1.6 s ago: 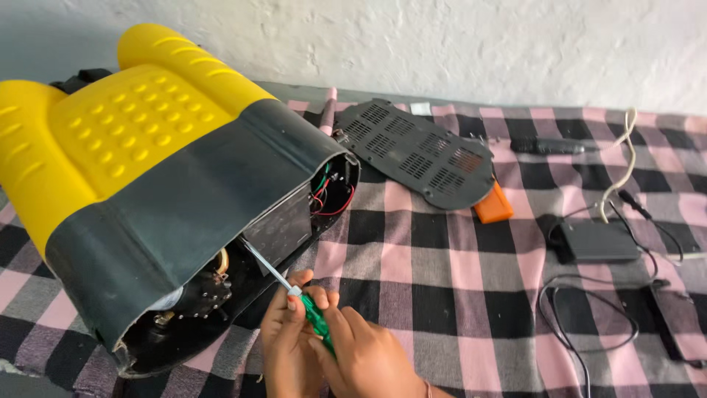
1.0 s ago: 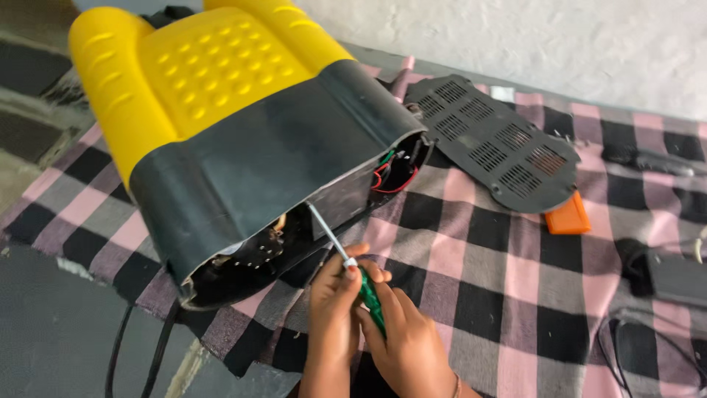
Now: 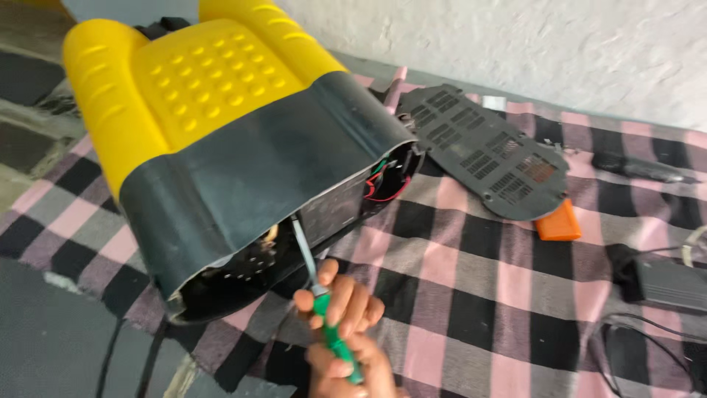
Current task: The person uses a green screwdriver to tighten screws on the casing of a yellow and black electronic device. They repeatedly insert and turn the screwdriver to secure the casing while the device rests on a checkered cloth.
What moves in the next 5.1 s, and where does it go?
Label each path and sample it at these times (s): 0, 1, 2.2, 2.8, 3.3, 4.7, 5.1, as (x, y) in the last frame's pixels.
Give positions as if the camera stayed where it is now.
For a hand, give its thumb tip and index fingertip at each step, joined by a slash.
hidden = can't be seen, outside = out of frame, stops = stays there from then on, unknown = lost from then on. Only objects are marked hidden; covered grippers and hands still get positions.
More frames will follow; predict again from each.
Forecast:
green-handled screwdriver: (321, 296) (341, 288) (332, 298) (342, 286) (461, 284) (400, 337) (400, 337)
yellow and black sprayer tank: (232, 138) (232, 138) (232, 138) (232, 138) (232, 138) (243, 127) (238, 136)
left hand: (302, 301)/(328, 284) (337, 296)/(364, 272) (333, 275)/(367, 277) (359, 276)/(370, 266) (395, 292)/(405, 279) (219, 297)/(165, 251) (216, 306)/(166, 266)
right hand: (341, 327)/(321, 310) (356, 342)/(347, 301) (338, 345)/(331, 336) (360, 336)/(359, 334) (462, 319)/(475, 305) (396, 150)/(389, 124) (408, 156)/(399, 129)

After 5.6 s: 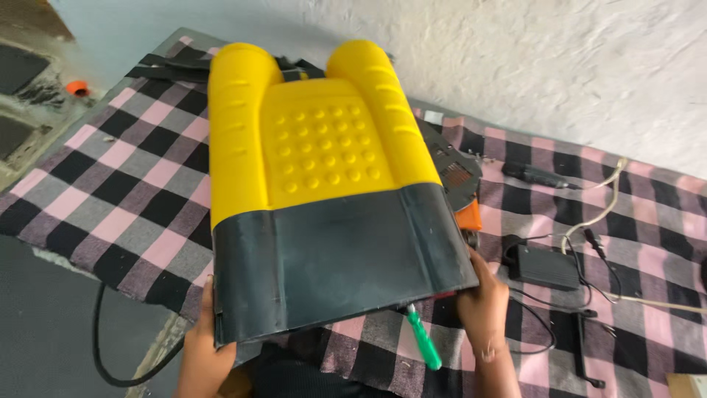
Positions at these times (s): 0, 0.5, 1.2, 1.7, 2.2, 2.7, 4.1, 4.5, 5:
green-handled screwdriver: (413, 313) (413, 313) (413, 313) (413, 313) (413, 313) (413, 313) (410, 336) (431, 324) (426, 323)
yellow and black sprayer tank: (331, 197) (357, 214) (354, 206) (353, 202) (353, 216) (286, 172) (279, 179) stops
left hand: (235, 319)/(208, 273) (238, 312)/(220, 255) (233, 295)/(226, 271) (233, 314)/(203, 277) (247, 277)/(270, 253) (184, 299)/(208, 260) (313, 347)/(314, 338) stops
right hand: (471, 281)/(470, 246) (481, 335)/(492, 293) (470, 325)/(490, 301) (453, 345)/(506, 338) (469, 307)/(485, 283) (428, 224)/(456, 200) (409, 350)/(409, 336) (422, 347)/(437, 325) (419, 342)/(433, 322)

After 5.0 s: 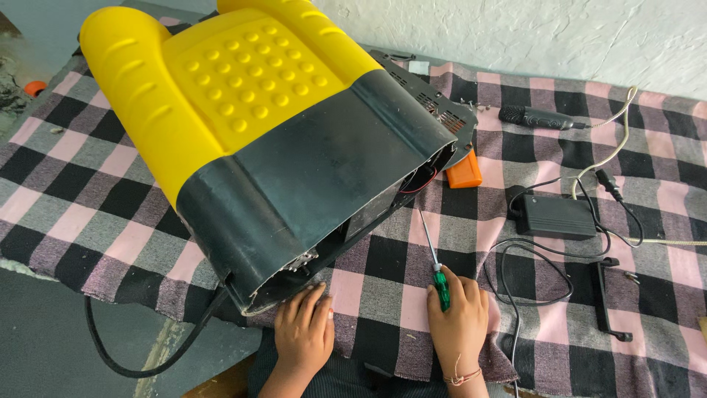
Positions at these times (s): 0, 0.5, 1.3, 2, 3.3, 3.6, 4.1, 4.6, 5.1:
green-handled screwdriver: (439, 270) (394, 277) (415, 270) (411, 267) stops
black plastic bracket: (602, 298) (602, 298) (602, 298) (602, 298) (441, 282) (370, 231) (365, 231) (375, 223) (374, 217)
left hand: (330, 312)/(328, 297) (351, 278)/(349, 256) (345, 269)/(344, 243) (341, 265)/(322, 234) (382, 296)/(372, 255) (355, 260)/(348, 239) (351, 248)/(345, 235) (367, 243)/(364, 237) (354, 239)/(343, 234)
right hand: (433, 290)/(445, 268) (403, 307)/(407, 288) (422, 302)/(419, 281) (417, 294)/(421, 278) (492, 277)/(486, 266) (409, 214)/(395, 205) (390, 218)/(390, 207) (392, 211)/(396, 201) (395, 204)/(398, 197)

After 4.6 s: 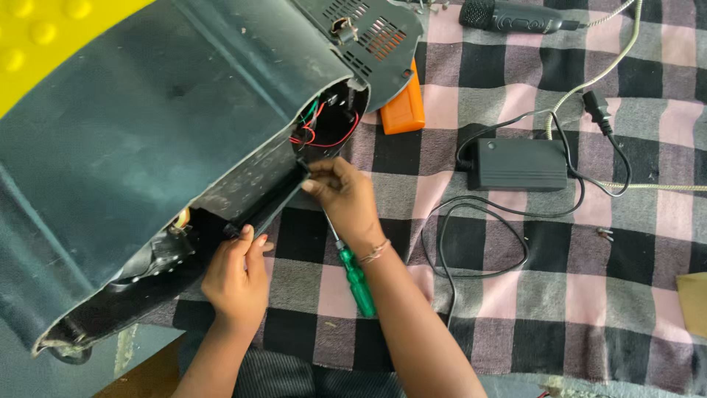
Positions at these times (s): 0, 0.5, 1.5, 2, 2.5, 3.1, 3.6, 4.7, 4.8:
black plastic bracket: (276, 207) (280, 196) (285, 194) (291, 191) (290, 193) (288, 198) (296, 200) (284, 210) (280, 210)
left hand: (261, 236)/(253, 231) (253, 228)/(236, 224) (249, 225)/(237, 227) (253, 226)/(240, 227) (257, 232)/(246, 236) (261, 231)/(246, 236) (263, 234)/(248, 238) (270, 243)/(226, 225) (264, 242)/(220, 225)
right hand: (305, 186)/(312, 171) (304, 179)/(312, 168) (313, 176)/(304, 141) (318, 174)/(312, 137) (313, 172)/(318, 166) (312, 172)/(313, 151) (325, 178)/(322, 153) (304, 184)/(307, 173) (303, 186)/(305, 176)

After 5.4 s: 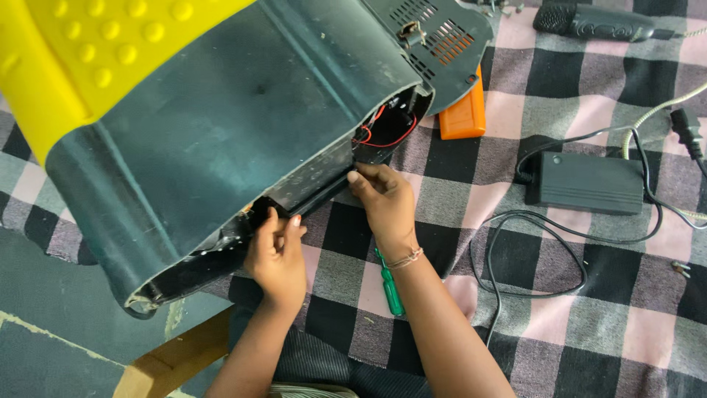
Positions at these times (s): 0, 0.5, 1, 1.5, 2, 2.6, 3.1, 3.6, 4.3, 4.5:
black plastic bracket: (320, 196) (317, 196) (314, 194) (310, 198) (311, 198) (308, 195) (300, 202) (298, 199) (298, 194) (304, 188)
left hand: (298, 220)/(281, 210) (292, 223)/(287, 223) (287, 223)/(285, 222) (283, 225)/(279, 223) (285, 221)/(274, 223) (281, 223)/(271, 216) (303, 265)/(271, 230) (311, 260)/(269, 218) (310, 241)/(269, 207) (314, 239)/(269, 205)
right hand: (351, 175)/(352, 169) (350, 176)/(354, 174) (347, 177)/(350, 171) (343, 177)/(346, 173) (344, 180)/(346, 168) (334, 186)/(338, 185) (322, 202)/(326, 192) (314, 207)/(322, 194) (325, 198)/(328, 182) (329, 198)/(330, 170)

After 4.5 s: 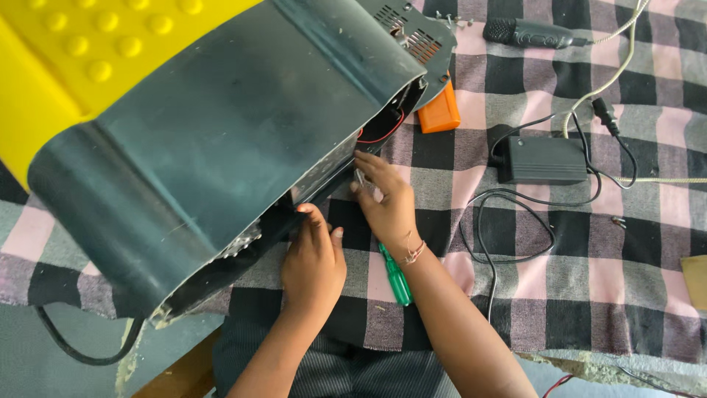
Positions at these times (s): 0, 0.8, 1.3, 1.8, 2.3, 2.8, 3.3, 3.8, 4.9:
black plastic bracket: (330, 180) (343, 187) (328, 183) (346, 177) (347, 177) hidden hidden hidden hidden
small metal screw: (620, 222) (620, 222) (620, 222) (634, 217) (388, 168) hidden hidden hidden hidden
left hand: (339, 231)/(300, 198) (361, 229)/(339, 186) (355, 228)/(323, 187) (370, 227)/(364, 194) (368, 226)/(356, 196) (363, 219)/(352, 190) (349, 214)/(332, 182) (340, 213)/(326, 183) (361, 226)/(345, 197)
right hand: (354, 190)/(356, 161) (357, 197)/(361, 162) (658, 212)/(668, 208) (647, 231)/(645, 223) (399, 178)/(402, 166) (308, 220)/(309, 216) (305, 219)/(303, 217) (294, 233)/(289, 230) (310, 218)/(310, 205)

